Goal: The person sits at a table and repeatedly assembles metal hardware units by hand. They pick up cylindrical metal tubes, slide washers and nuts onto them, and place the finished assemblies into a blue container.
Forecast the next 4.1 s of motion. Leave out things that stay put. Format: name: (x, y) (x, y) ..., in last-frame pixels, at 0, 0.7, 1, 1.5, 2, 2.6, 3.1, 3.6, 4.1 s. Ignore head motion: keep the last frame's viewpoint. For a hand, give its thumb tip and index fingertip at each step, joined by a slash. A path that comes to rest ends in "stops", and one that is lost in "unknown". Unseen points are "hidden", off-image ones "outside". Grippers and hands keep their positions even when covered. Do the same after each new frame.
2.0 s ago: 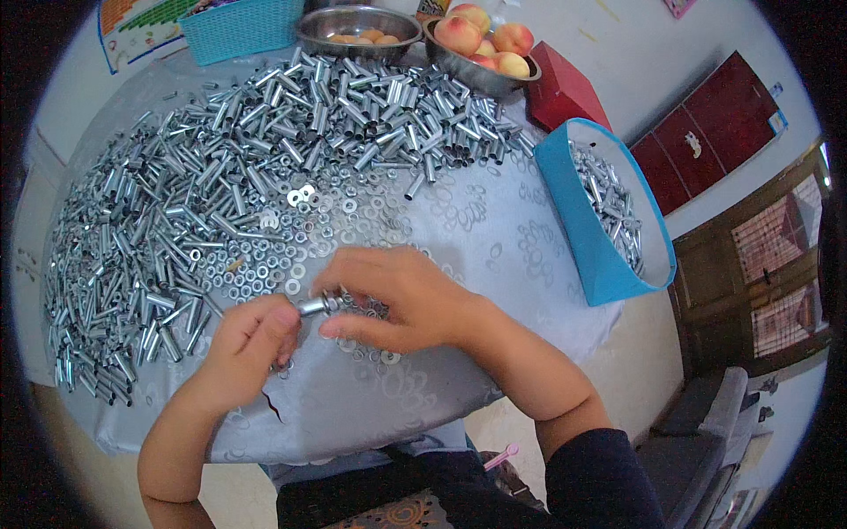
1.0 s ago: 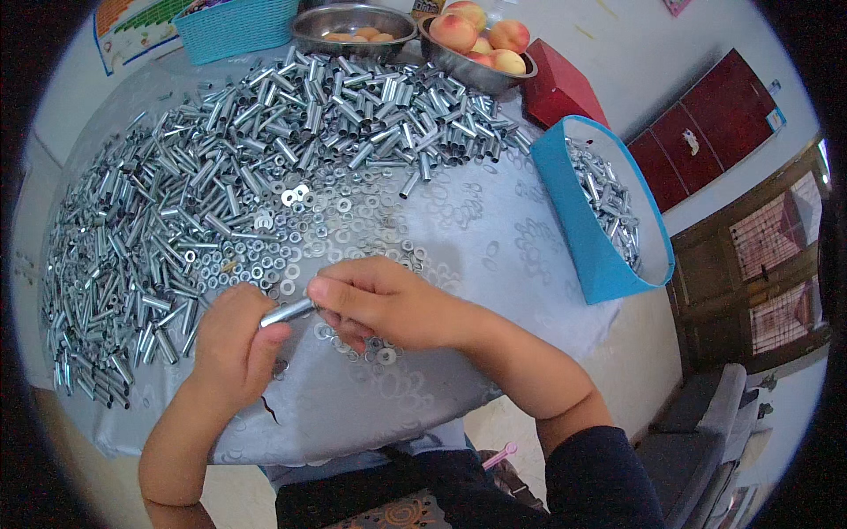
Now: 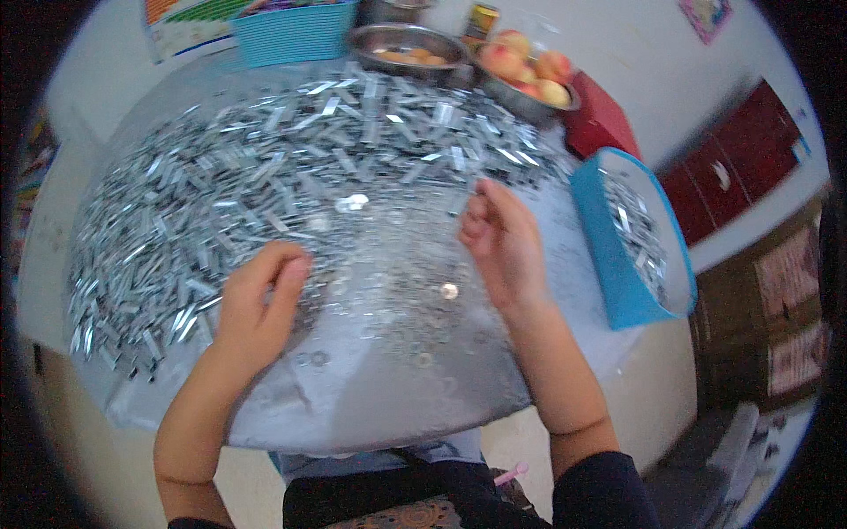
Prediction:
metal tube: hidden hidden hidden hidden (251, 294) (325, 312) (349, 316) (339, 314) (324, 315)
left hand: (300, 268)/(302, 264) (194, 260)/(186, 241) (198, 299)/(196, 276) (215, 270)/(208, 259) (251, 309)/(257, 294) (348, 329)/(344, 314) (364, 330)/(366, 316) (361, 325)/(362, 316) (354, 315)/(358, 306)
right hand: (489, 181)/(476, 190) (502, 229)/(502, 238) (492, 248)/(495, 247) (464, 254)/(468, 250) (487, 208)/(482, 214) (378, 315)/(367, 285) (393, 292)/(384, 261) (392, 292)/(375, 260) (395, 289)/(386, 270)

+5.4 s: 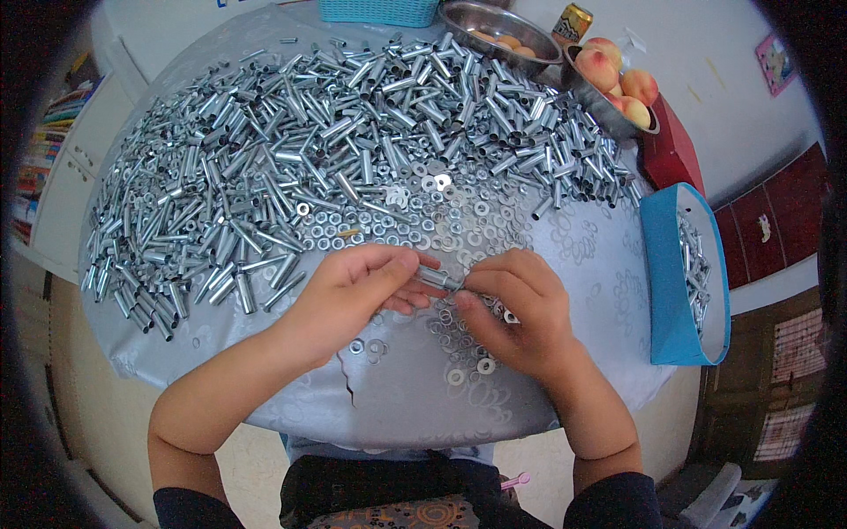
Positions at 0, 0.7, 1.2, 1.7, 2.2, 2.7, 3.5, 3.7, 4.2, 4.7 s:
metal tube: (431, 276) (434, 270) (435, 268) (436, 268) (439, 274) (440, 278) (424, 314) (430, 335) (334, 228) (334, 225)
flat metal washer: (453, 286) (452, 265) (453, 262) (454, 263) (458, 270) (459, 276) (452, 312) (444, 333) hidden hidden
small spring washer: hidden hidden hidden hidden (473, 276) (470, 276) (456, 311) (450, 333) hidden hidden
left hand: (415, 258)/(433, 268) (412, 262)/(437, 283) (413, 259)/(431, 279) (411, 257)/(429, 284) (414, 265)/(428, 282) (418, 274)/(430, 286) (414, 269)/(409, 336) (435, 285)/(411, 357) (329, 183)/(309, 268) (328, 184)/(308, 261)
right hand: (459, 305)/(469, 290) (465, 315)/(474, 284) (460, 306)/(462, 290) (459, 307)/(462, 290) (476, 289)/(478, 272) (478, 277)/(477, 259) (454, 327)/(463, 300) (443, 353)/(455, 315) (426, 311)/(431, 237) (413, 396)/(378, 304)

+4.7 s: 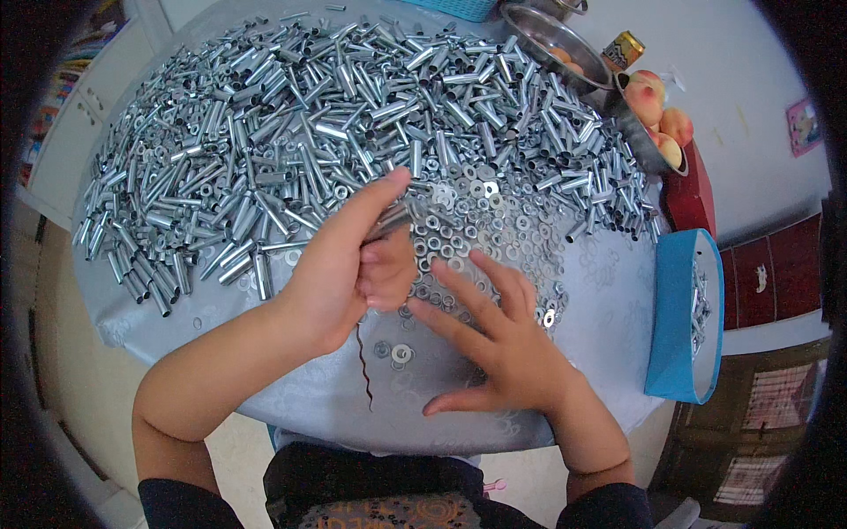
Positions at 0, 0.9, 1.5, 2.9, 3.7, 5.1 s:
metal tube: (389, 221) (437, 259) hidden (453, 329) (458, 332) (464, 332)
flat metal washer: hidden (455, 258) hidden (487, 333) (491, 339) hidden
hex nut: hidden (517, 299) (483, 328) (496, 334) (500, 341) (507, 346)
left hand: (388, 173)/(352, 256) (442, 225)/(399, 290) (482, 306)/(448, 344) (478, 343)/(439, 334) (478, 353)/(454, 340) (477, 353)/(458, 341)
right hand: (433, 405)/(416, 309) (503, 321)/(511, 279) (484, 346)/(487, 313) (476, 360)/(484, 323) (479, 361)/(484, 321) (482, 367)/(490, 327)

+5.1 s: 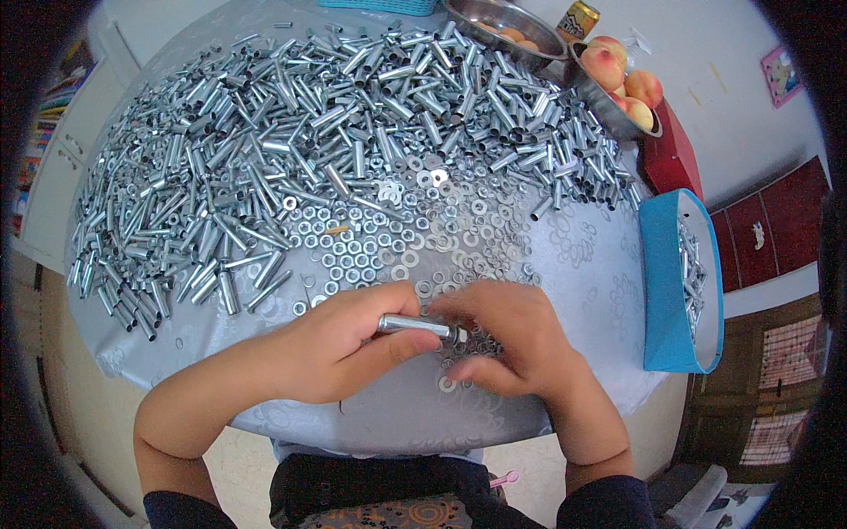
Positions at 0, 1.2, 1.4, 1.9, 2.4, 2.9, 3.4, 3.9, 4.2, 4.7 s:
metal tube: (413, 325) (404, 314) (407, 317) (411, 306) (415, 327) (399, 324) (414, 332) (448, 278) (725, 238) hidden
hex nut: (461, 336) (447, 324) (448, 329) (447, 316) hidden hidden hidden hidden hidden hidden
left hand: (427, 346)/(411, 335) (412, 322)/(404, 334) (417, 325)/(408, 339) (416, 306)/(410, 326) (421, 346)/(401, 323) (419, 345)/(399, 336) (426, 344)/(405, 345) (404, 306)/(386, 271) (409, 300)/(400, 269) (346, 220)/(349, 199)
right hand: (440, 360)/(444, 318) (441, 346)/(450, 295) (443, 347)/(448, 302) (444, 337)/(447, 306) (433, 296)/(435, 337) (419, 358)/(430, 349) (421, 359)/(436, 335) (495, 248)/(497, 315) (719, 241)/(693, 221) (610, 194)/(599, 201)

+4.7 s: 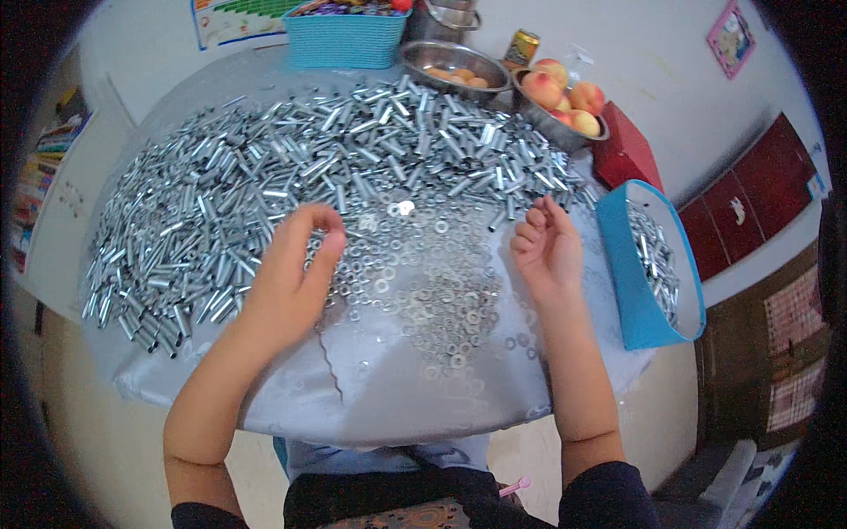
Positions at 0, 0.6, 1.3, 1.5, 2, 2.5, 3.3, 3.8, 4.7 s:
metal tube: hidden hidden (351, 228) (345, 224) (359, 249) (365, 271) (399, 300) (391, 295) hidden
metal bolt: hidden (348, 230) (372, 244) (373, 257) (381, 263) (399, 283) (430, 272) (395, 285) hidden
left hand: (334, 241)/(336, 227) (311, 235)/(327, 197) (348, 240)/(339, 204) (347, 239)/(332, 210) (363, 261)/(344, 229) (368, 278)/(355, 239) (398, 320)/(392, 266) (392, 311)/(382, 248) (376, 273)/(377, 246)
right hand: (552, 196)/(543, 204) (422, 307)/(420, 292) (393, 291)/(376, 257) (402, 292)/(393, 268) (401, 296)/(396, 275) (406, 296)/(411, 279) (436, 276)/(450, 240) (424, 297)/(427, 268) (420, 288)/(417, 274)

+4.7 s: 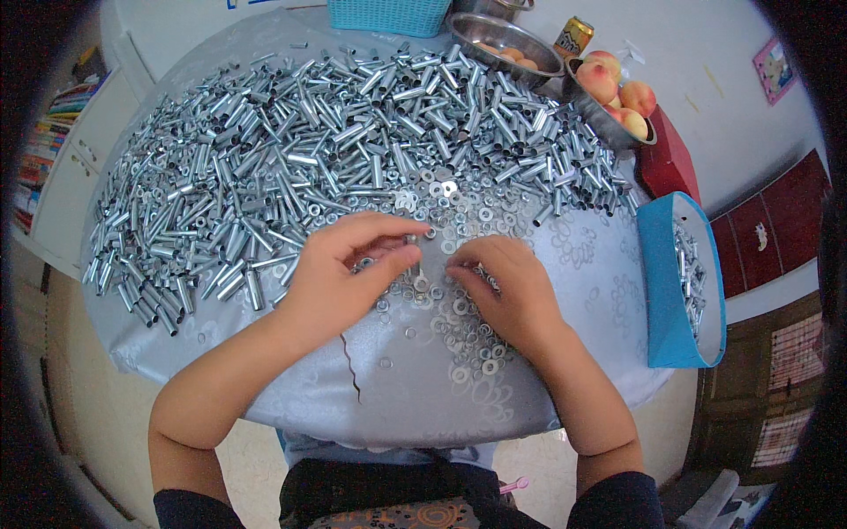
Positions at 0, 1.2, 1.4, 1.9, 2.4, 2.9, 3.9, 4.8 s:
metal tube: hidden (451, 281) (421, 228) (426, 237) (431, 255) (442, 282) (427, 251) (432, 270)
flat metal washer: hidden (468, 272) (431, 214) (438, 223) (447, 245) (460, 276) (443, 242) (454, 267)
hex nut: hidden hidden hidden hidden hidden hidden (434, 288) (468, 264)
left hand: (415, 261)/(419, 229) (435, 300)/(442, 283) (415, 254)/(416, 244) (418, 260)/(413, 249) (424, 279)/(419, 267) (429, 301)/(424, 287) (420, 271)/(412, 261) (421, 287)/(411, 273)
right hand: (459, 281)/(458, 265) (482, 276)/(476, 258) (466, 309)/(465, 293) (447, 323)/(450, 302) (474, 279)/(476, 268) (479, 270)/(474, 260) (449, 294)/(443, 268) (467, 280)/(465, 253)

